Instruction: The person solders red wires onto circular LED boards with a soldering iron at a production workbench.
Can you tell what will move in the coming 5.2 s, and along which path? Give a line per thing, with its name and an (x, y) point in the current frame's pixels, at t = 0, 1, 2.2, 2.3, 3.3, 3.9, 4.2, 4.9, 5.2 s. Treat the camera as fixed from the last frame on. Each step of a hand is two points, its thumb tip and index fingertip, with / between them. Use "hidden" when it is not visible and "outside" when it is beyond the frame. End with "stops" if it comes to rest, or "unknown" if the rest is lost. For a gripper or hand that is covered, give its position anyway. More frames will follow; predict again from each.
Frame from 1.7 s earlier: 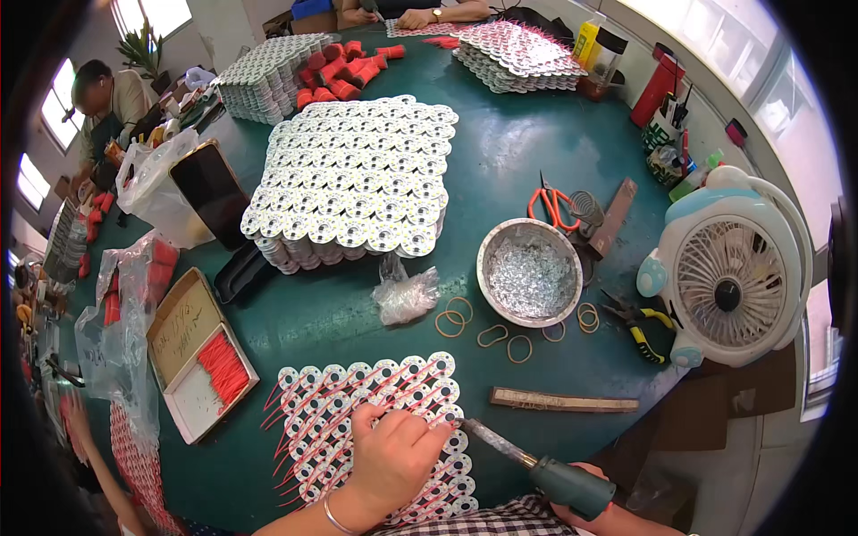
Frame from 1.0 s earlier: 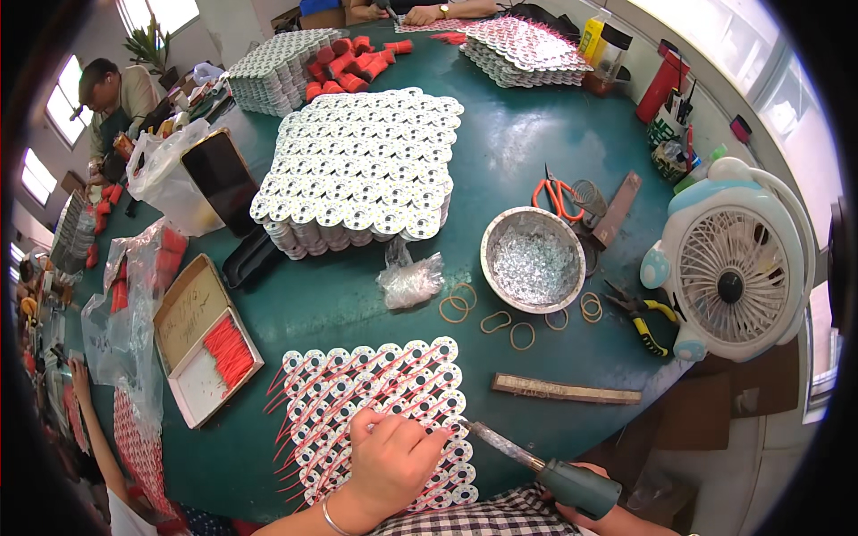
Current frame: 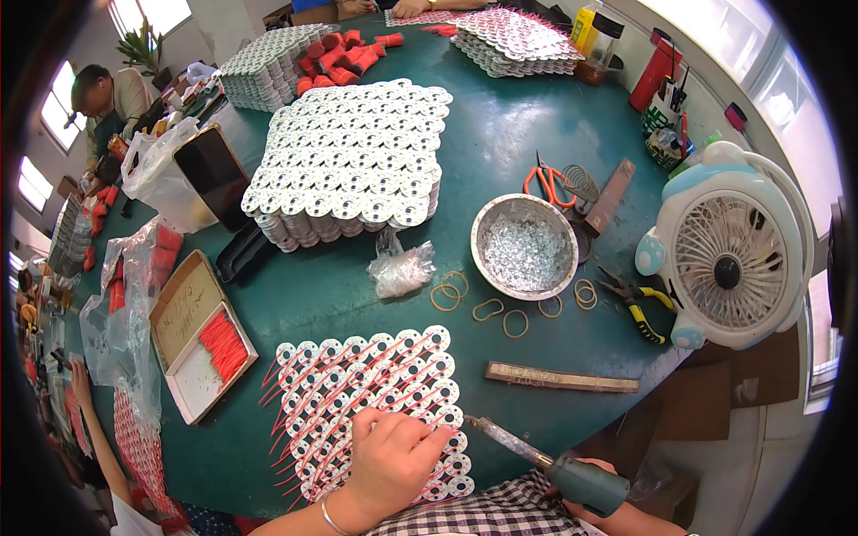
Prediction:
green soldering gun: (578, 481) (599, 460) (626, 358) (626, 353) (623, 334) (622, 324) (627, 329) (626, 317) (632, 321)
LED board panel with red wires: (370, 411) (370, 411) (370, 411) (367, 408) (331, 414) (315, 450) (259, 429) (177, 434) (97, 461)
left hand: (436, 444)/(445, 434) (436, 445)/(445, 436) (373, 456)/(366, 431) (424, 500)/(417, 457) (320, 483)/(350, 475) (327, 533)/(321, 507) (290, 522)/(276, 497) (203, 503)/(196, 481) (120, 504)/(120, 495)
right hand: (560, 493)/(558, 470) (576, 481)/(566, 446) (613, 386)/(595, 363) (610, 383)/(597, 357) (608, 359)/(599, 337) (611, 350)/(604, 325) (617, 356)/(611, 328) (620, 343)/(607, 316) (625, 345)/(611, 320)

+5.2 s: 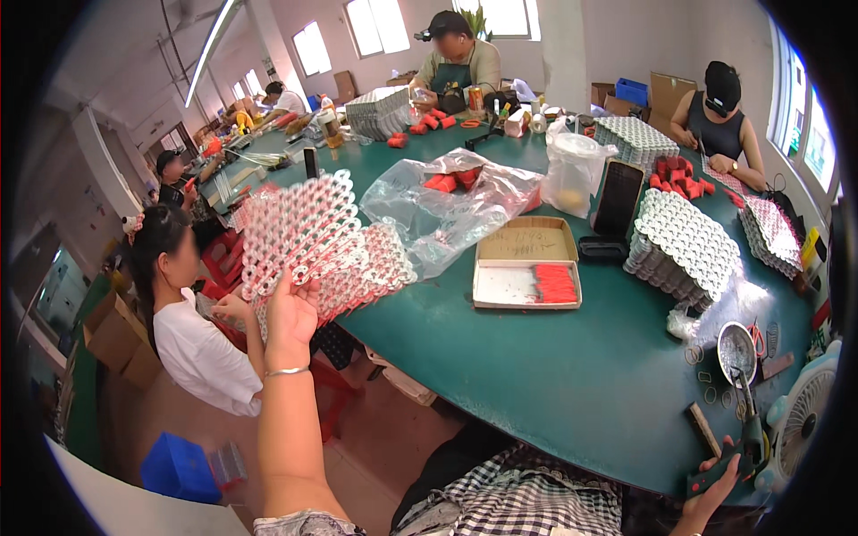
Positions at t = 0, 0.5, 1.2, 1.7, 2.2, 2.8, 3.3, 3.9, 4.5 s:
green soldering gun: (751, 440) (753, 442) (755, 440) (752, 442) (748, 441) (746, 447) (737, 454) (726, 453) (737, 453)
LED board panel with red wires: (300, 232) (341, 254) (382, 224) (358, 256) (366, 260) stops
white LED board panel: (688, 237) (688, 237) (688, 237) (688, 237) (688, 237) (688, 237) (688, 237) (693, 234) (628, 398)
left hand: (283, 269)/(294, 266) (325, 271)/(332, 270) (378, 242)/(382, 240) (344, 272)/(351, 272) (353, 295)/(362, 304) (402, 292)/(407, 263) (554, 260)/(566, 231) (669, 240)/(681, 238) (587, 447)/(608, 440)
right hand: (740, 452)/(739, 438) (743, 450)/(732, 438) (742, 454)/(730, 443) (740, 452)/(739, 439) (738, 456)/(737, 443) (731, 461)/(731, 453) (717, 469)/(720, 455) (705, 467)/(713, 449) (716, 466)/(722, 447)

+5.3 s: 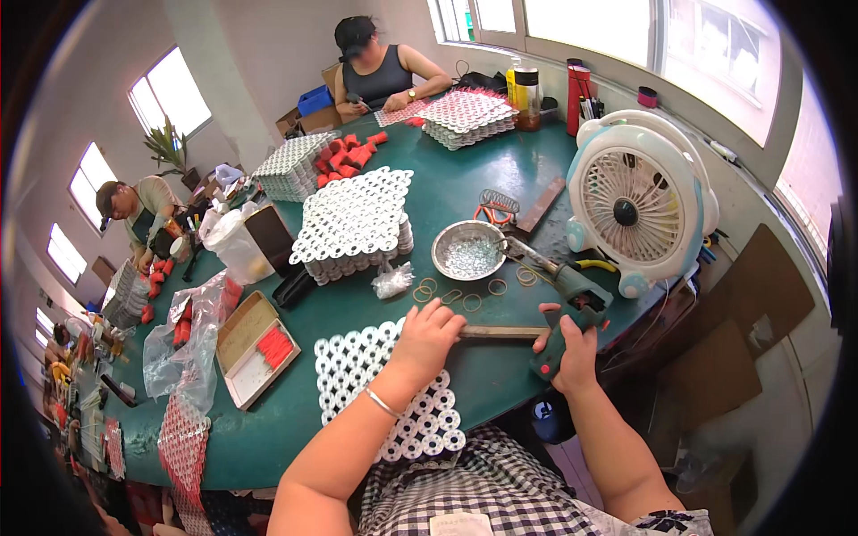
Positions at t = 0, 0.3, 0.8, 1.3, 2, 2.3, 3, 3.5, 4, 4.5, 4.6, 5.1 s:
green soldering gun: (576, 292) (574, 290) (572, 290) (579, 292) (581, 287) (583, 285) (584, 287) (583, 285) (581, 287) (590, 287) (594, 294) (423, 371)
long flat brown bar: (501, 332) (501, 322) (489, 346) (478, 348) stops
small bunch of red wires: hidden hidden hidden hidden hidden hidden hidden (289, 337) (270, 367) (290, 381) (301, 390) (405, 428)
left hand: (457, 335)/(464, 321) (456, 317)/(463, 309) (447, 367)/(451, 342) (415, 427)/(405, 379) (298, 376)/(294, 369) (281, 346)/(279, 343) (287, 350)/(288, 350) (279, 342)/(282, 342) (276, 364)/(279, 359) (296, 385)/(297, 376) (310, 398)/(311, 386) (409, 439)/(421, 432)
right hand: (568, 317)/(564, 301) (561, 316)/(557, 300) (561, 319)/(560, 299) (566, 316)/(563, 300) (573, 311)/(572, 295) (574, 310)/(574, 293) (575, 312)/(576, 292) (574, 311)/(577, 291) (574, 309)/(576, 289) (579, 311)/(580, 291) (581, 320)/(580, 301) (423, 410)/(406, 381)

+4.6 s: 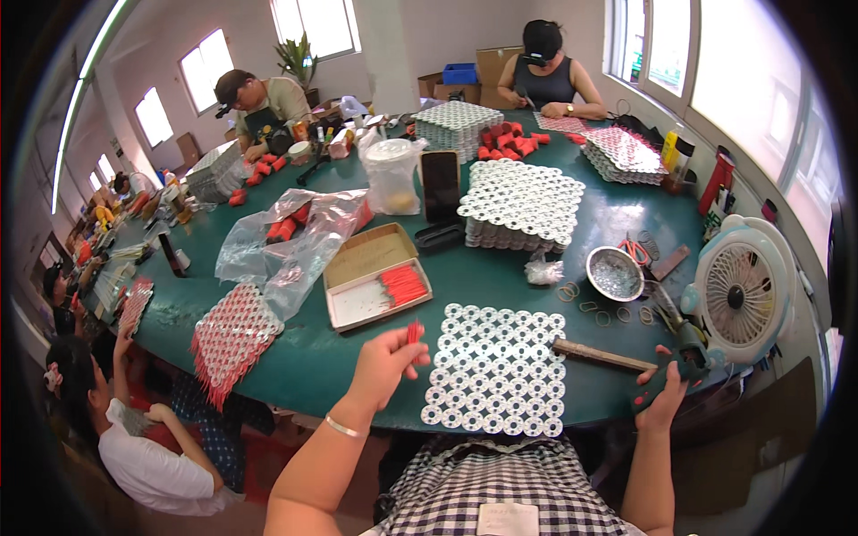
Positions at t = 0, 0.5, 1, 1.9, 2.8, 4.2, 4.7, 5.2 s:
green soldering gun: (690, 344) (566, 355) (561, 354) (567, 329) (615, 291) (577, 336) (544, 343) (535, 347)
small bunch of red wires: (413, 334) (511, 404) (516, 396) (526, 379) (520, 348) (449, 326) stops
left hand: (421, 345)/(423, 334) (514, 415)/(522, 412) (512, 401)/(522, 397) (531, 386)/(538, 387) (524, 356)/(531, 362) (443, 332)/(446, 324) stops
right hand: (675, 361)/(676, 346) (556, 389)/(544, 359) (552, 383)/(538, 355) (571, 353)/(558, 335) (613, 315)/(592, 312) (569, 356)/(561, 346) (542, 360)/(538, 343) (532, 365)/(531, 350)

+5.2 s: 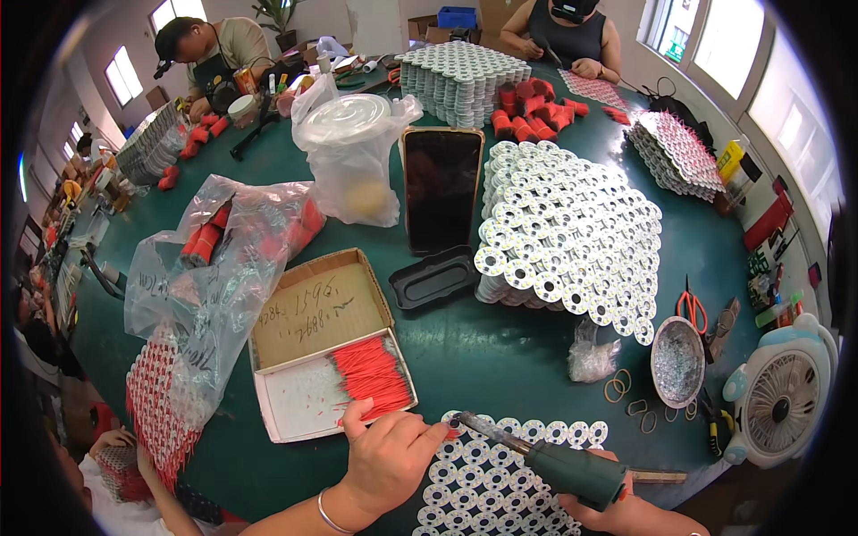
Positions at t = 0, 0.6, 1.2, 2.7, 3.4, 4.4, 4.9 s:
green soldering gun: (567, 469) (568, 471) (617, 445) (584, 483) (575, 495) stops
small bunch of red wires: (450, 433) (450, 431) (442, 444) (455, 441) (446, 456) (441, 455) (450, 465)
left hand: (438, 436)/(442, 430) (432, 434)/(440, 428) (420, 445)/(431, 437) (439, 448)/(448, 439) (434, 460)/(440, 456) (427, 461)/(432, 454) (431, 471)/(444, 464)
right hand: (558, 494)/(561, 474) (555, 498)/(561, 472) (606, 478)/(604, 439) (564, 504)/(565, 484) (563, 516)/(567, 493) (558, 517)/(559, 500) (565, 520)/(568, 496)

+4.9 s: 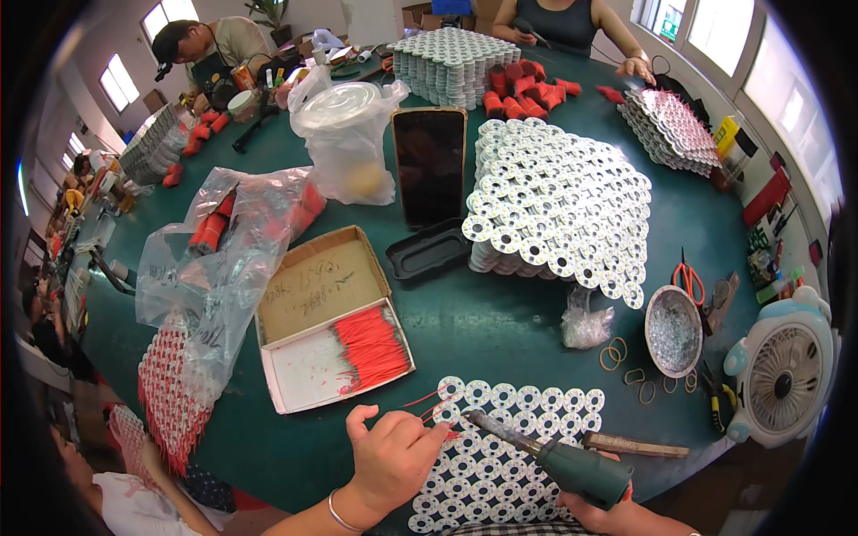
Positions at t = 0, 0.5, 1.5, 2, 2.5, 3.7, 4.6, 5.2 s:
green soldering gun: (575, 468) (564, 470) (567, 478) (559, 478) (569, 480) (562, 485) (561, 494) (552, 493)
small bunch of red wires: (449, 434) (451, 431) (437, 448) (438, 445) (437, 444) (445, 455) (433, 468) (434, 463)
left hand: (432, 441)/(444, 432) (433, 437)/(444, 429) (426, 453)/(429, 448) (425, 449)/(431, 443) (424, 448)/(428, 442) (429, 458)/(438, 451) (413, 469)/(422, 466) (417, 464)/(424, 461)
right hand: (564, 492)/(567, 467) (556, 496)/(559, 467) (557, 505)/(558, 477) (551, 504)/(555, 477) (552, 505)/(556, 481) (554, 510)/(554, 485) (552, 518)/(554, 497) (545, 516)/(549, 491)

